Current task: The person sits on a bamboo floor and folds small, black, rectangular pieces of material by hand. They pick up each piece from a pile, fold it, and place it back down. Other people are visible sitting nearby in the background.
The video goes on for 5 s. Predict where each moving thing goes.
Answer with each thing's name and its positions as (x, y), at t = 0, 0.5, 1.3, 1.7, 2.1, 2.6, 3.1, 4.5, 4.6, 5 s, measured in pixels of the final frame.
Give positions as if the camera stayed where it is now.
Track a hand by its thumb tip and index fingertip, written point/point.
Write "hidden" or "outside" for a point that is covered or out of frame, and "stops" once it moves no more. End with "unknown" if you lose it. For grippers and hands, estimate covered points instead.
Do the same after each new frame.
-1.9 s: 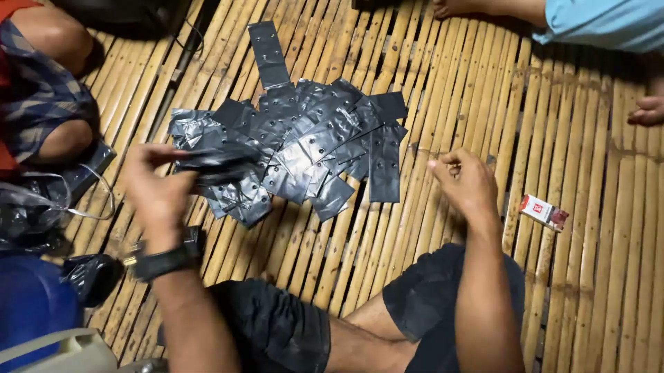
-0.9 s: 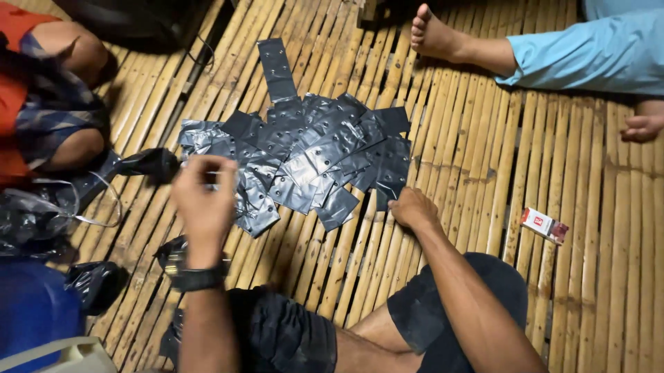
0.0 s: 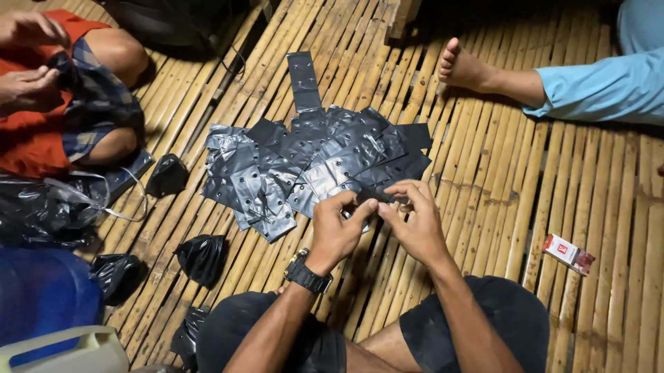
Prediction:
black plastic polybag: (376, 195) (379, 212) (389, 214) (385, 203) (392, 204) (401, 201) (397, 212) (297, 195) (253, 179) (185, 183)
left hand: (373, 204)/(363, 215) (378, 209)/(379, 205) (376, 211)/(382, 208) (382, 215)/(378, 210) (370, 206)/(360, 214) (360, 216)/(357, 215) (349, 212)/(349, 208) (253, 198)/(248, 176) (203, 193)/(194, 171) (166, 191)/(118, 190)
right hand: (377, 208)/(386, 193) (389, 203)/(383, 207) (388, 204)/(385, 205) (391, 203)/(390, 194) (397, 200)/(395, 204) (426, 204)/(420, 201) (412, 209)/(407, 227) (406, 208)/(423, 201) (413, 205)/(427, 206) (379, 220)/(389, 217)

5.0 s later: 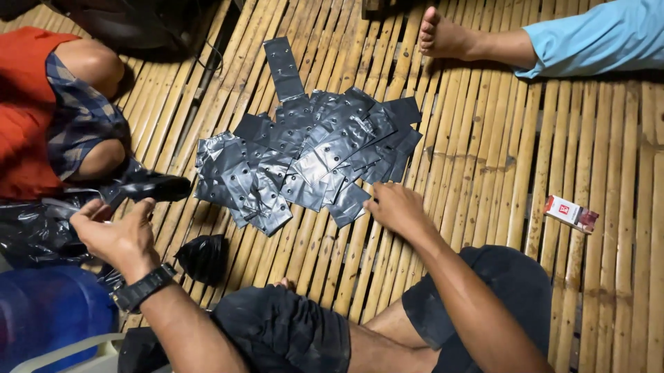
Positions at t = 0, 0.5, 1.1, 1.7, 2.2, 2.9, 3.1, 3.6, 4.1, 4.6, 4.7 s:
black plastic polybag: (156, 188) (239, 192) stops
black plastic polybag: (349, 204) (347, 203) (349, 196) (353, 187) (352, 175) (351, 175) (356, 183) (365, 192) (369, 182) (358, 177) (354, 190)
left hand: (148, 198)/(98, 202) (267, 182)/(256, 178) (334, 202)/(325, 191) (348, 185)/(347, 190) (360, 184)/(351, 174) (353, 181)/(351, 182) (343, 174)/(343, 179) (357, 183)/(354, 188) (349, 183)/(352, 184) (347, 192)/(341, 165) (348, 193)/(344, 184)
right hand: (368, 203)/(379, 199) (363, 203)/(366, 203) (361, 200)/(367, 191) (374, 163)/(366, 176) (376, 164)/(359, 167) (369, 173)/(352, 171) (367, 175)/(366, 170) (375, 174)/(376, 171) (390, 171)/(389, 166) (366, 193)/(371, 198) (360, 204)/(369, 196)

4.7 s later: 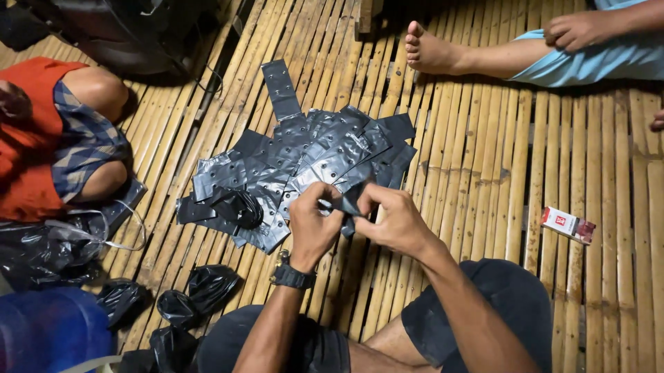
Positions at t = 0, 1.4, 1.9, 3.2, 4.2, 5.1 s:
black plastic polybag: (350, 204) (355, 205) (357, 195) (158, 273) stops
black plastic polybag: hidden hidden hidden (346, 219) (360, 196) (349, 192)
left hand: (344, 207)/(340, 198) (351, 202)/(336, 206) (319, 201)/(322, 198) (330, 232)/(319, 216) (366, 208)/(348, 221) (349, 208)/(342, 213)
right hand: (356, 217)/(365, 209) (375, 197)/(382, 220) (395, 182)/(400, 200) (356, 225)/(366, 217) (364, 192)/(360, 184) (371, 179)/(365, 179)

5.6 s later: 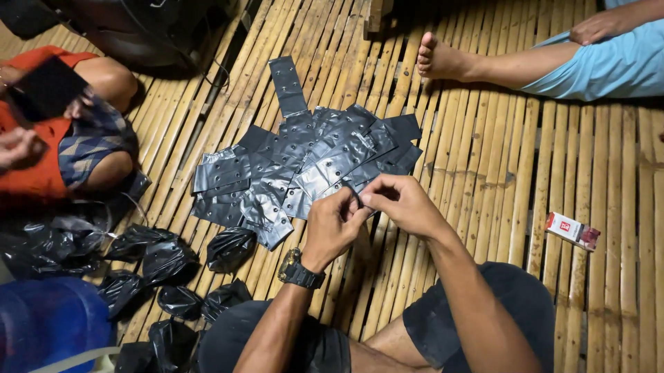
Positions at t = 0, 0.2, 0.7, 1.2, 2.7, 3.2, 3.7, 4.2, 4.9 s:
black plastic polybag: (358, 199) (364, 195) (379, 238) (371, 222) (364, 196) (335, 181) (351, 197) stops
left hand: (367, 213)/(353, 217) (367, 208)/(358, 216) (369, 215)/(348, 236) (367, 211)/(352, 225) (345, 201)/(342, 207) (317, 192)/(316, 202) (319, 195)/(317, 207) (342, 208)/(335, 209) (337, 198)/(325, 210)
right hand: (364, 200)/(362, 196) (362, 206)/(360, 188) (385, 195)/(380, 200) (374, 195)/(374, 201) (368, 201)/(382, 173) (372, 188)/(383, 212) (371, 193)/(389, 201) (381, 194)/(390, 193) (381, 182)/(399, 176)

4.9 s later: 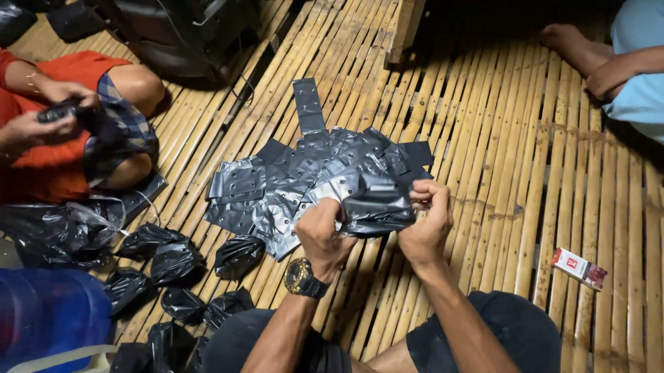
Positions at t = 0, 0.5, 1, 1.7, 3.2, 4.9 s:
black plastic polybag: (376, 208) (385, 210) (346, 197) (212, 241) (230, 212) (230, 212)
black plastic polybag: hidden hidden hidden (381, 214) (378, 214) (366, 209)
left hand: (355, 209)/(343, 220) (354, 209)/(346, 220) (312, 199)/(304, 176) (194, 212)/(179, 190) (386, 221)/(362, 230) (368, 209)/(364, 216)
right hand: (399, 198)/(417, 194) (404, 195)/(422, 214) (381, 216)/(396, 177) (391, 211)/(401, 211) (381, 198)/(386, 191) unknown

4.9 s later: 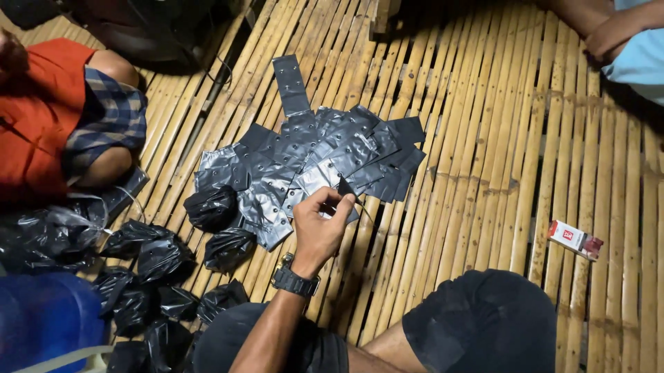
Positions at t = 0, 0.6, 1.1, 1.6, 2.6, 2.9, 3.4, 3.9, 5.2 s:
black plastic polybag: (349, 197) (358, 186) (348, 189) (357, 198) (371, 195) (377, 188) (358, 187) (359, 204) (362, 202)
left hand: (350, 197)/(347, 205) (354, 199)/(352, 195) (354, 209)/(349, 210) (369, 218)/(353, 219) (354, 201)/(351, 205) (355, 202)/(348, 201) (333, 204)/(329, 205) (343, 213)/(334, 202) (327, 217)/(322, 199)

